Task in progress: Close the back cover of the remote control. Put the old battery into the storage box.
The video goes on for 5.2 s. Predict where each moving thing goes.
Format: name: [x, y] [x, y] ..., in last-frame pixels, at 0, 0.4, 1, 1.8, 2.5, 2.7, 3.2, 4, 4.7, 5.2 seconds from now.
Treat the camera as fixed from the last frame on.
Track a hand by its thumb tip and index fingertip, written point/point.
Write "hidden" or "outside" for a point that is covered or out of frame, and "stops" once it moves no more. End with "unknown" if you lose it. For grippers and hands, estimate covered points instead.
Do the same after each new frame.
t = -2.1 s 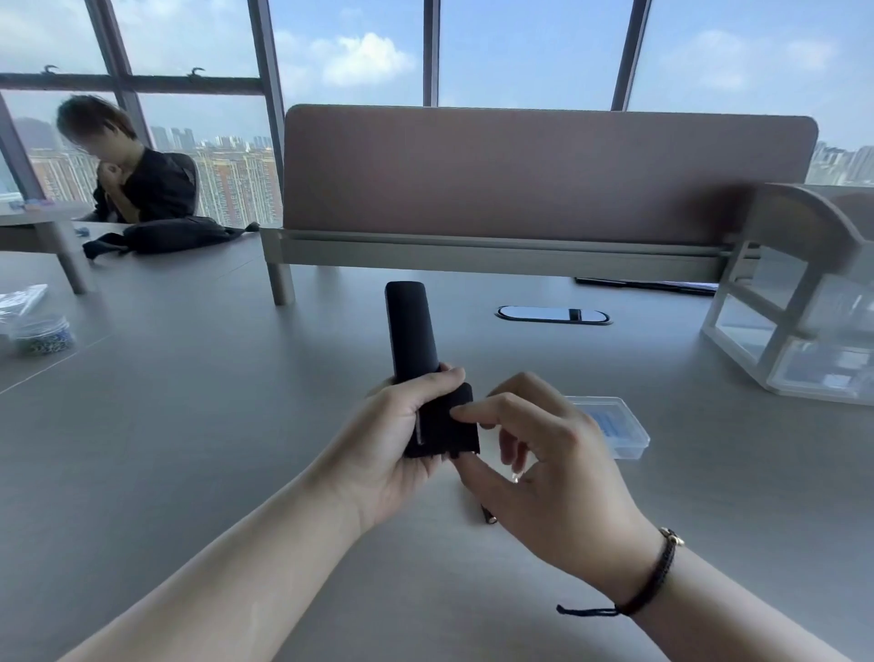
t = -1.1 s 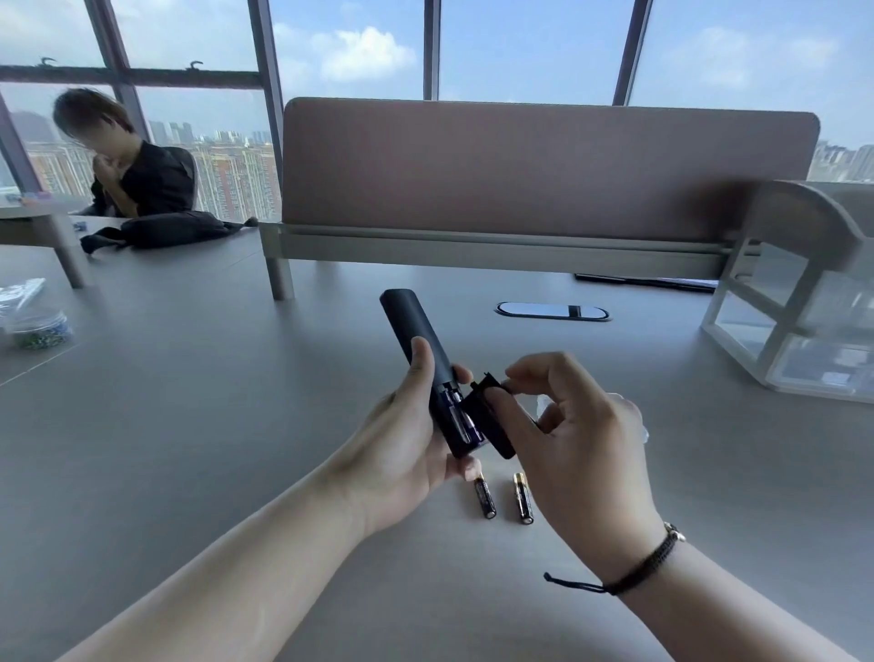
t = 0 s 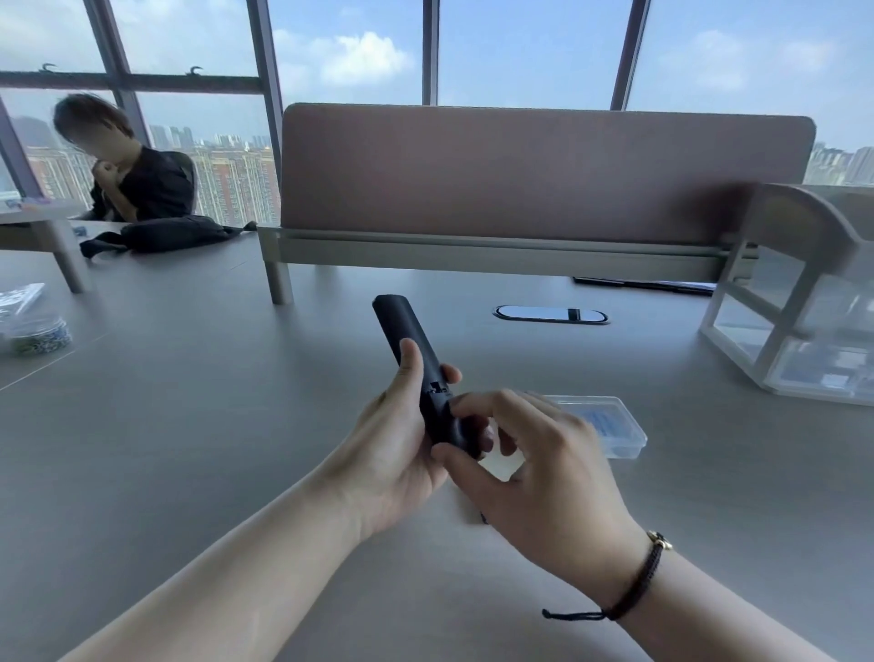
black remote control: [425, 374] [428, 375] [434, 379] [444, 371] [464, 417] [468, 419] [478, 420] [465, 424] [468, 424] [457, 441]
black battery cover: [452, 427] [436, 433] [436, 437] [437, 432] hidden hidden hidden hidden hidden hidden
left hand: [416, 337]/[463, 375] [399, 335]/[462, 381] [414, 341]/[470, 393] [431, 340]/[481, 388] [483, 387]/[502, 401] [483, 398]/[504, 400] [496, 421]/[516, 415] [480, 390]/[505, 402] [474, 389]/[503, 409] [474, 370]/[510, 416]
right hand: [443, 449]/[454, 420] [432, 464]/[424, 439] [435, 470]/[429, 437] [440, 464]/[446, 429] [493, 391]/[491, 387] [497, 391]/[494, 386] [502, 391]/[492, 384] [491, 397]/[484, 389] [492, 393]/[484, 385] [475, 406]/[480, 389]

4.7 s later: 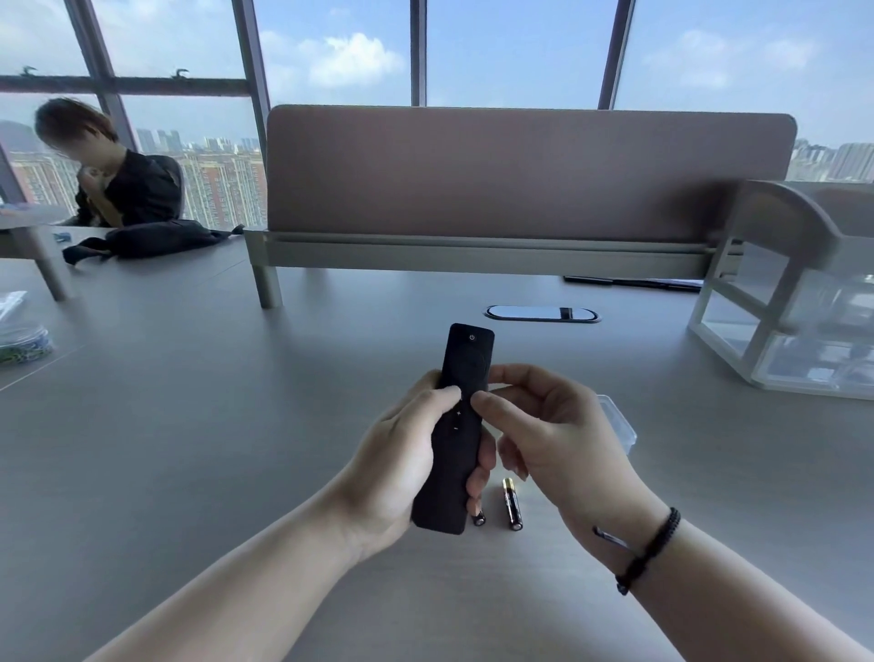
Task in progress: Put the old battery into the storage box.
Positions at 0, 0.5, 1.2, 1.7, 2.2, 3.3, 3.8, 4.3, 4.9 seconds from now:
black remote control: [456, 426] [445, 443] [450, 449] [421, 428] [429, 433] [369, 456] [362, 432] hidden hidden
clear plastic storage box: [605, 422] [605, 422] [605, 422] [605, 422] [605, 422] [532, 410] [515, 411] [489, 416] [478, 402]
left hand: [461, 390]/[491, 410] [461, 372]/[498, 417] [474, 384]/[505, 407] [434, 367]/[461, 389] [451, 363]/[462, 428] [406, 441]/[379, 409] [390, 403]/[368, 380] [460, 424]/[446, 365] [467, 411]/[446, 361]
right hand: [479, 394]/[472, 386] [463, 407]/[467, 390] [488, 382]/[461, 376] [525, 376]/[521, 364] [511, 411]/[519, 405] [511, 421]/[502, 399] [521, 434]/[507, 393] [502, 436]/[488, 395] [476, 414]/[470, 385]

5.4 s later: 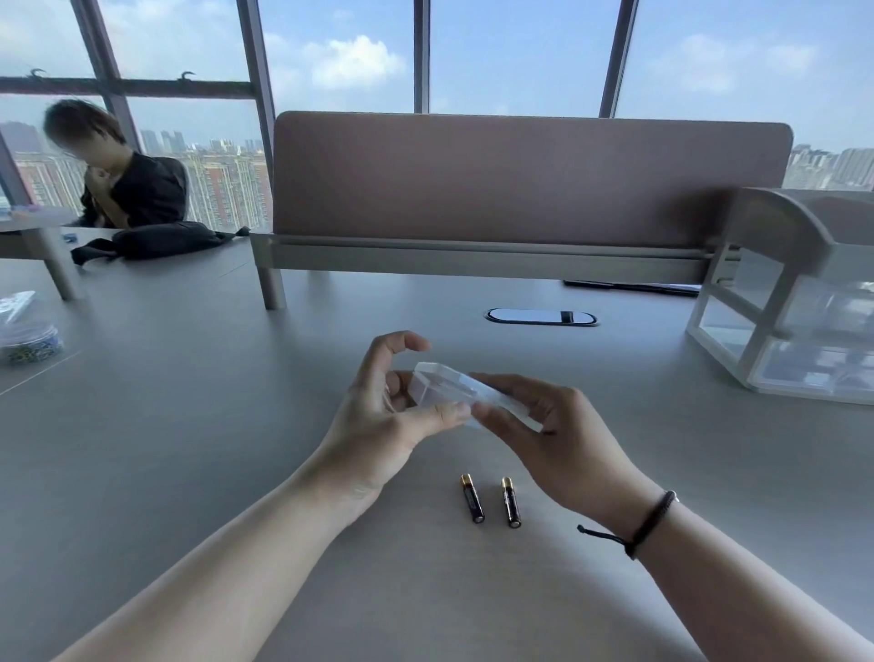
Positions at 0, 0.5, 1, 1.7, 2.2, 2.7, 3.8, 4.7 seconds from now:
clear plastic storage box: [472, 396] [485, 408] [447, 399] [455, 410] [455, 413] [460, 423] [482, 441] [480, 443]
black and gold battery: [472, 498] [472, 498] [472, 498] [471, 495] [469, 493] [490, 433] [504, 449] hidden
black and gold battery: [511, 502] [511, 502] [511, 502] [487, 488] [482, 490] [498, 433] [515, 449] hidden
left hand: [471, 415]/[434, 350] [488, 447]/[463, 389] [461, 439]/[420, 331] [461, 447]/[433, 344] [461, 449]/[437, 347] [470, 454]/[428, 384] [484, 481]/[457, 383] [483, 470]/[460, 425]
right hand: [477, 404]/[464, 382] [528, 355]/[522, 363] [471, 446]/[506, 447] [468, 491]/[471, 480] [466, 500]/[460, 490] [478, 426]/[492, 400] [532, 382]/[534, 375] [476, 437]/[469, 420]

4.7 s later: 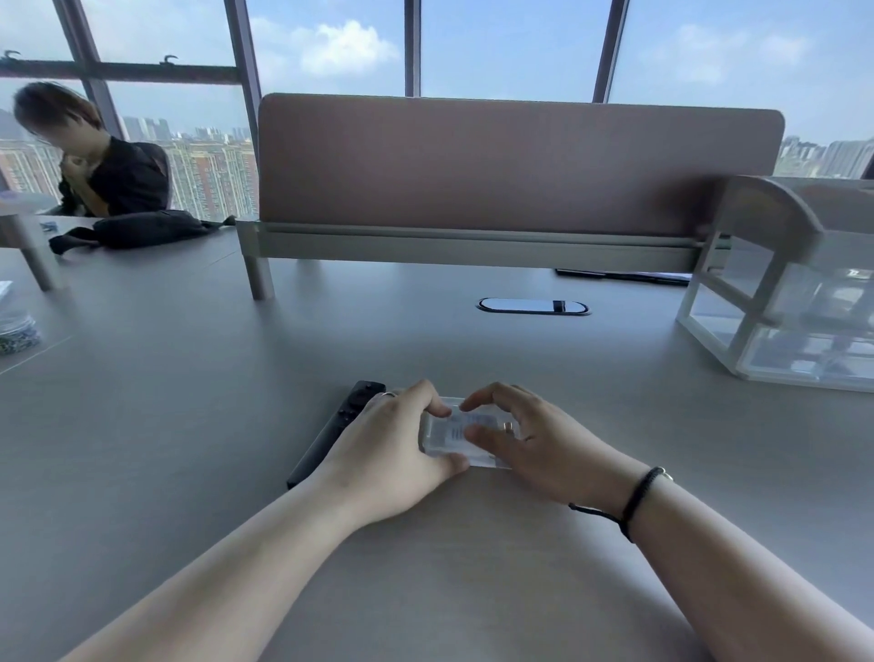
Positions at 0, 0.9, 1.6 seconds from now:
clear plastic storage box: [471, 431] [475, 416] [476, 414]
left hand: [474, 459]/[451, 414] [460, 435]/[443, 392] [450, 438]/[400, 419]
right hand: [467, 426]/[460, 408] [481, 408]/[459, 387] [478, 410]/[459, 384]

